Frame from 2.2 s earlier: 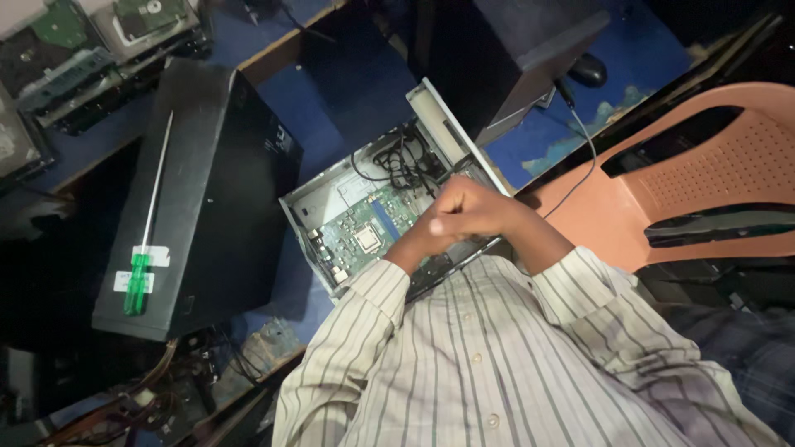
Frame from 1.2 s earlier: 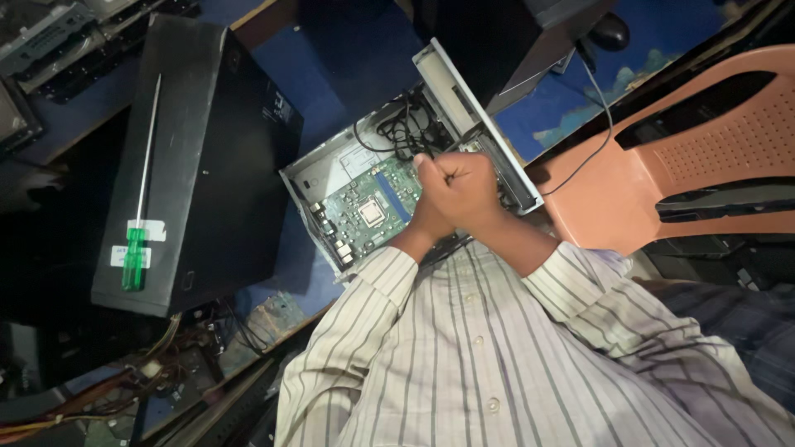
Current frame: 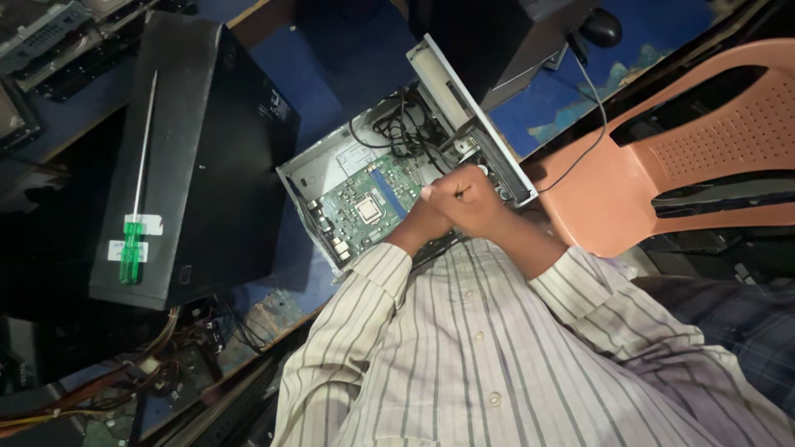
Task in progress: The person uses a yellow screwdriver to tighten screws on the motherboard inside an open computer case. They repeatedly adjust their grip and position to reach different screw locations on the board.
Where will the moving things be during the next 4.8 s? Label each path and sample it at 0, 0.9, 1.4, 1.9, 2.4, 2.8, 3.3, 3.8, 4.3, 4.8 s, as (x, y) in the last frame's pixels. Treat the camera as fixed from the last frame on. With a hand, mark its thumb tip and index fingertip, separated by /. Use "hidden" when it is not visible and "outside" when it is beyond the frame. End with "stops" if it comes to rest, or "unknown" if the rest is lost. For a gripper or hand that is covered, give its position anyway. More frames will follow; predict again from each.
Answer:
yellow screwdriver: (460, 194) (469, 196) (474, 197) (456, 217) (461, 252) (481, 252) (475, 281) (479, 263) (476, 224) (476, 211)
left hand: (471, 201)/(473, 195) (476, 202)/(476, 191) (412, 207)/(410, 200) (408, 243)/(410, 235) (378, 232)/(389, 228) (434, 261)/(436, 253) (424, 214)/(413, 218) (426, 206)/(419, 193) (392, 255)/(380, 248) (395, 243)/(389, 238)
right hand: (427, 193)/(456, 208) (442, 171)/(460, 201) (461, 191)/(464, 210) (507, 222)/(515, 242) (508, 278)/(491, 268) (522, 267)/(534, 260) (530, 274)/(529, 266) (532, 262)/(531, 252) (511, 246)/(521, 249) (504, 236)/(512, 244)

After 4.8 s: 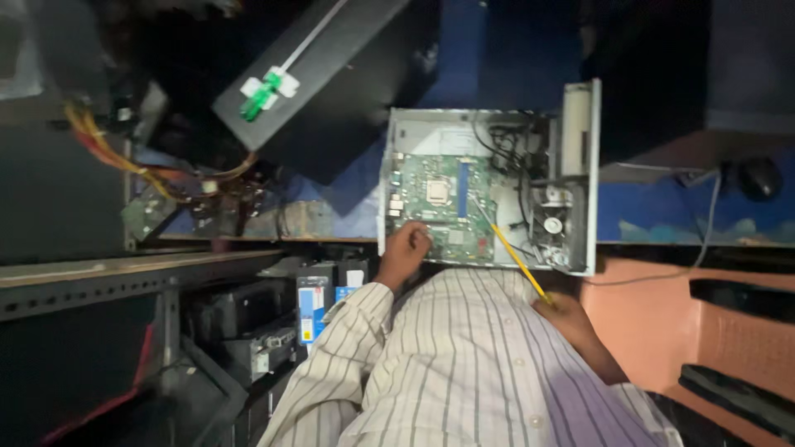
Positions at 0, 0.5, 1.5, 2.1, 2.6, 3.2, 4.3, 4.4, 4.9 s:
yellow screwdriver: (514, 257) (529, 257) (522, 259) (518, 259) (515, 237) (483, 268) (480, 275) stops
left hand: (430, 235)/(428, 227) (438, 241)/(438, 232) (317, 202)/(314, 199) (324, 206)/(319, 206) (362, 210)/(360, 206) (409, 209)/(418, 201) (405, 211)/(411, 207) (408, 211)/(415, 207) (405, 217)/(410, 211)
right hand: (523, 294)/(524, 305) (522, 291)/(528, 308) (518, 294)/(519, 306) (510, 295)/(512, 311) (501, 274)/(510, 293) (503, 312)/(510, 325) (513, 317)/(515, 316) stops

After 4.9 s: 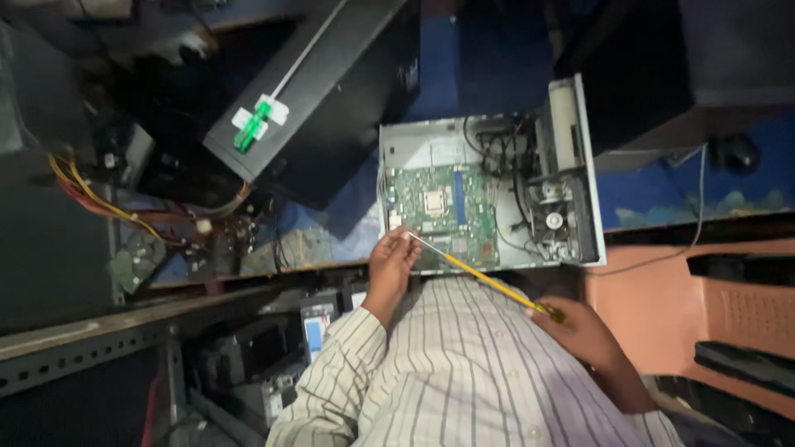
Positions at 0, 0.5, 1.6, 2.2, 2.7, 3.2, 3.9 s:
yellow screwdriver: (487, 281) (482, 287) (472, 273) (483, 272) (482, 271) (481, 273) (478, 275)
left hand: (406, 232)/(410, 225) (391, 259)/(397, 252) (388, 232)/(393, 231) (416, 227)/(419, 226) (417, 224)/(419, 215) (408, 226)/(417, 221) (406, 225)/(414, 220)
right hand: (528, 314)/(530, 318) (523, 314)/(530, 305) (515, 297)/(506, 303) (506, 291)/(519, 316) (506, 293)/(515, 318) (509, 293)/(519, 317) (505, 300)/(511, 310)

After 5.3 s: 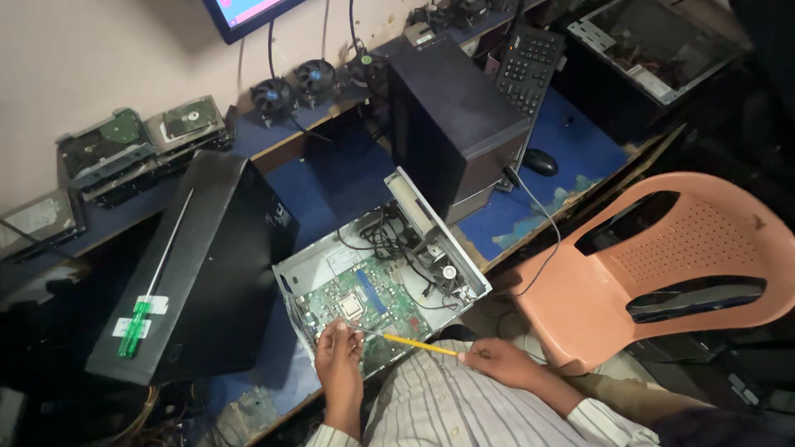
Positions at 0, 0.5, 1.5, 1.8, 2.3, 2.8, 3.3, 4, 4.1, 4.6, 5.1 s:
yellow screwdriver: (422, 345) (423, 349) (422, 341) (419, 342) (429, 342) (442, 338) (436, 330) (447, 320) (450, 317) (462, 316) (457, 313)
left hand: (339, 329)/(343, 322) (342, 335)/(344, 330) (350, 338)/(354, 329) (350, 338)/(353, 326) (338, 331)/(339, 326) (350, 324)/(352, 318) (374, 307)/(373, 302) (383, 298)/(375, 291) (383, 297)/(376, 290) (393, 323)/(381, 322) (400, 319)/(397, 318)
right hand: (457, 358)/(471, 367) (456, 355)/(483, 377) (449, 351)/(471, 350) (447, 351)/(462, 350) (464, 363)/(466, 341) (487, 356)/(482, 335) (481, 356)/(474, 345) (489, 349)/(481, 335) (492, 342)/(484, 329) (504, 323)/(492, 310) (495, 320)/(475, 293)

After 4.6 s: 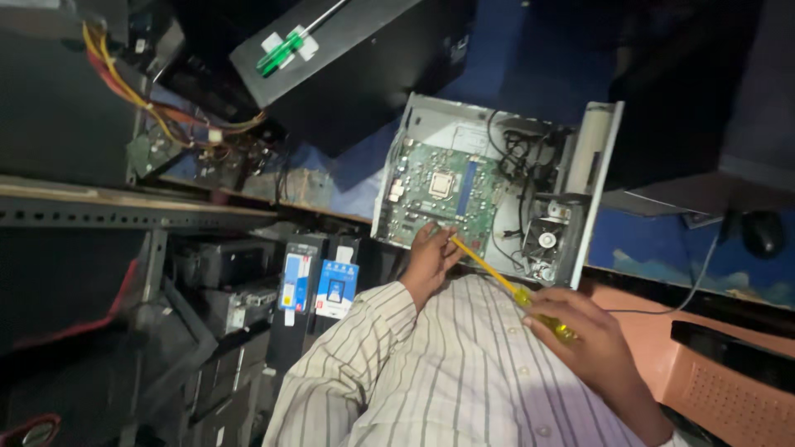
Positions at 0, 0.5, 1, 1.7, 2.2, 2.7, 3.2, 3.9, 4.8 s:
yellow screwdriver: (502, 281) (502, 277) (485, 305) (464, 312) (475, 301) (483, 306) (487, 306) (480, 284) (480, 281)
left hand: (447, 229)/(439, 218) (454, 232)/(453, 229) (440, 259)/(440, 257) (416, 266)/(417, 261) (439, 254)/(440, 258) (454, 259)/(458, 265) (446, 254)/(452, 260) (411, 228)/(414, 218) (414, 233)/(418, 222)
right hand: (529, 326)/(531, 307) (525, 318)/(534, 284) (509, 355)/(513, 321) (482, 352)/(485, 327) (473, 334)/(487, 304) (476, 331)/(493, 304) (479, 326)/(494, 297) (481, 316)/(493, 292) (482, 313)/(491, 286)

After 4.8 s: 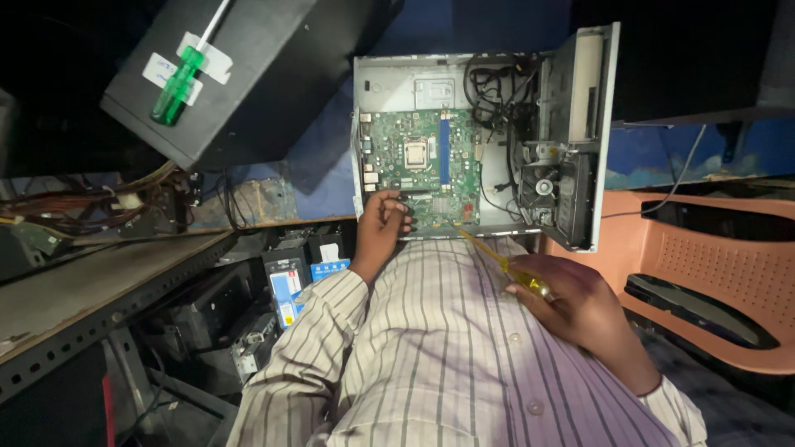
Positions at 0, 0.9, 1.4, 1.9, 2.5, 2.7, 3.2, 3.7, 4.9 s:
yellow screwdriver: (502, 262) (500, 263) (503, 263) (492, 254) (487, 253) (480, 251) (483, 242) (483, 254) (474, 240)
left hand: (400, 209)/(400, 195) (400, 211)/(400, 195) (470, 266)/(481, 246) (480, 260)/(481, 244) (474, 263)/(491, 242) (470, 263)/(490, 230) (482, 263)/(504, 224) (479, 275)/(507, 237) (473, 242)/(479, 221)
right hand: (513, 294)/(515, 265) (509, 294)/(512, 266) (486, 270)/(529, 277) (487, 287)/(494, 248) (459, 266)/(494, 244) (472, 281)/(480, 260) (483, 260)/(491, 235) (478, 275)/(492, 251) (482, 261)/(477, 234)

